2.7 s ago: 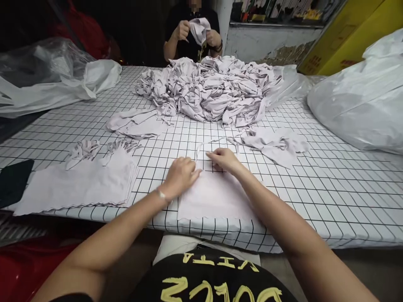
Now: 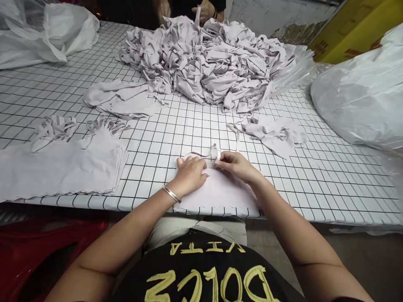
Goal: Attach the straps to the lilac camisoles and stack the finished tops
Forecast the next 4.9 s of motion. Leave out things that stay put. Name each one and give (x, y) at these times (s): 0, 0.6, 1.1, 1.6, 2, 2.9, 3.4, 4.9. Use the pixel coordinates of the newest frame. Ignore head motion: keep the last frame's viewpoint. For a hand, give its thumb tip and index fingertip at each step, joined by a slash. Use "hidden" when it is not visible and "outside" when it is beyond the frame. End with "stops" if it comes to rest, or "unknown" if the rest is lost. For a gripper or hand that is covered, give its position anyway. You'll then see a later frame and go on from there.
lilac camisole: (215, 190) (216, 190) (216, 191) (214, 188) (217, 184) (216, 182) (217, 181) (214, 177)
left hand: (207, 173)/(205, 171) (212, 172)/(209, 174) (210, 171)/(207, 176) (201, 180)/(199, 169) (195, 193)/(205, 168) (169, 203)/(180, 197) (204, 216)/(213, 194) (260, 221)/(268, 200)
right hand: (215, 163)/(220, 165) (215, 168)/(220, 170) (213, 169)/(217, 171) (204, 142)/(207, 137) (189, 133)/(189, 128) (189, 129)/(185, 124) (193, 131)/(189, 130) (241, 107)/(245, 107)

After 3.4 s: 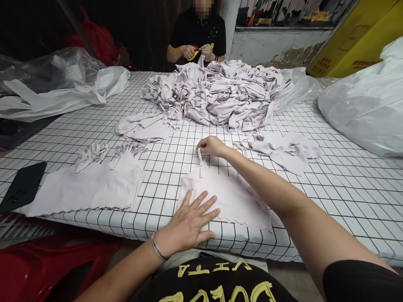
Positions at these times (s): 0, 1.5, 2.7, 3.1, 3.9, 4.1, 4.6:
left hand: (213, 237)/(221, 213) (275, 246)/(283, 222) (262, 156)/(265, 162) (238, 193)/(233, 188) (239, 193)/(235, 193) (240, 190)/(237, 193) (237, 188)/(236, 192)
right hand: (201, 151)/(197, 150) (245, 127)/(248, 127) (259, 188)/(255, 191) (257, 176)/(258, 177) (244, 183)/(247, 185) (244, 186)/(247, 188) (244, 187)/(247, 190)

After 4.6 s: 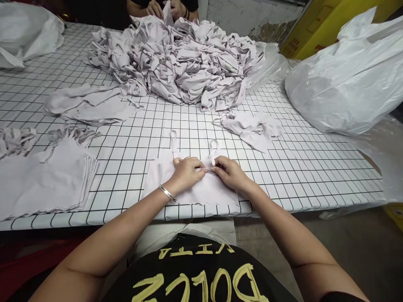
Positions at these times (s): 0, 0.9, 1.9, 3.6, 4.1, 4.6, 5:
left hand: (207, 170)/(206, 173) (207, 169)/(205, 173) (207, 169)/(206, 173) outside outside outside outside
right hand: (213, 168)/(217, 171) (212, 167)/(217, 170) (211, 167)/(214, 169) (130, 74)/(124, 65) (44, 176)/(53, 165) (71, 187)/(65, 175) (41, 220)/(39, 191)

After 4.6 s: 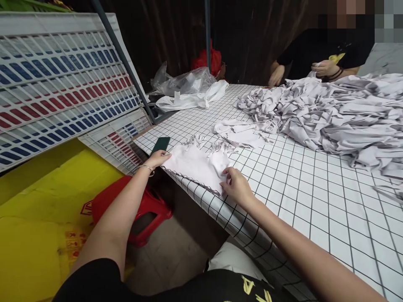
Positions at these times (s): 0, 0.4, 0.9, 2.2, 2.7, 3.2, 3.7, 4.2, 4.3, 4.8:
lilac camisole: (239, 133) (239, 133) hidden (396, 223) outside outside (360, 267) (380, 243) outside outside
crumpled lilac camisole: hidden hidden hidden outside hidden hidden (368, 219) (329, 165) stops
left hand: (173, 158)/(169, 154) (181, 148)/(177, 143) unknown
right hand: (222, 181)/(222, 172) (209, 192)/(207, 173) (305, 159)/(302, 155) outside outside outside outside outside outside unknown

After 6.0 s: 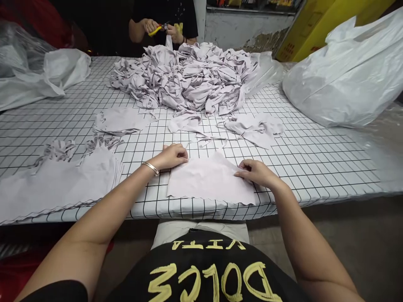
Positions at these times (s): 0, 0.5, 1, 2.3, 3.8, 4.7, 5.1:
lilac camisole: (210, 179) (220, 171) (218, 173) (239, 137) (209, 178) (211, 183) (207, 186)
left hand: (188, 159)/(186, 159) (214, 144)/(211, 144) (210, 184)/(199, 182) (212, 148)/(212, 144) (164, 196)/(170, 193) (170, 207)/(175, 201) (190, 154)/(183, 156)
right hand: (236, 173)/(243, 172) (195, 186)/(197, 170) (220, 176)/(221, 176) (259, 81)/(271, 73) (255, 188)/(257, 187) (235, 174)/(240, 172) (196, 167)/(199, 166)

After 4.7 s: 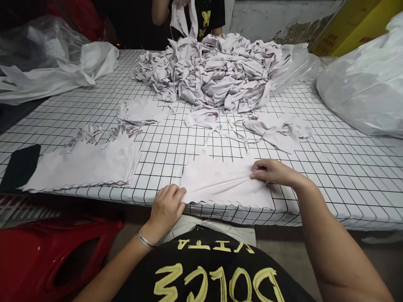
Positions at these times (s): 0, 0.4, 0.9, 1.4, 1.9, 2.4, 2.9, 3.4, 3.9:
lilac camisole: (224, 181) (218, 184) (222, 183) (228, 184) (227, 183) (213, 184) (213, 184) (217, 184) (214, 183)
left hand: (180, 200)/(185, 194) (204, 150)/(197, 151) (210, 155)/(208, 156) (216, 187)/(221, 169) (216, 189)/(221, 169) (206, 141)/(215, 147) (209, 136)/(212, 143) (212, 178)/(207, 174) (205, 177)/(204, 177)
right hand: (250, 176)/(255, 175) (209, 163)/(212, 163) (207, 137)/(210, 136) (204, 130)/(208, 130) (203, 105)/(202, 104) (213, 164)/(206, 157) (212, 160)/(213, 163) (221, 144)/(224, 144) (215, 155)/(216, 153)

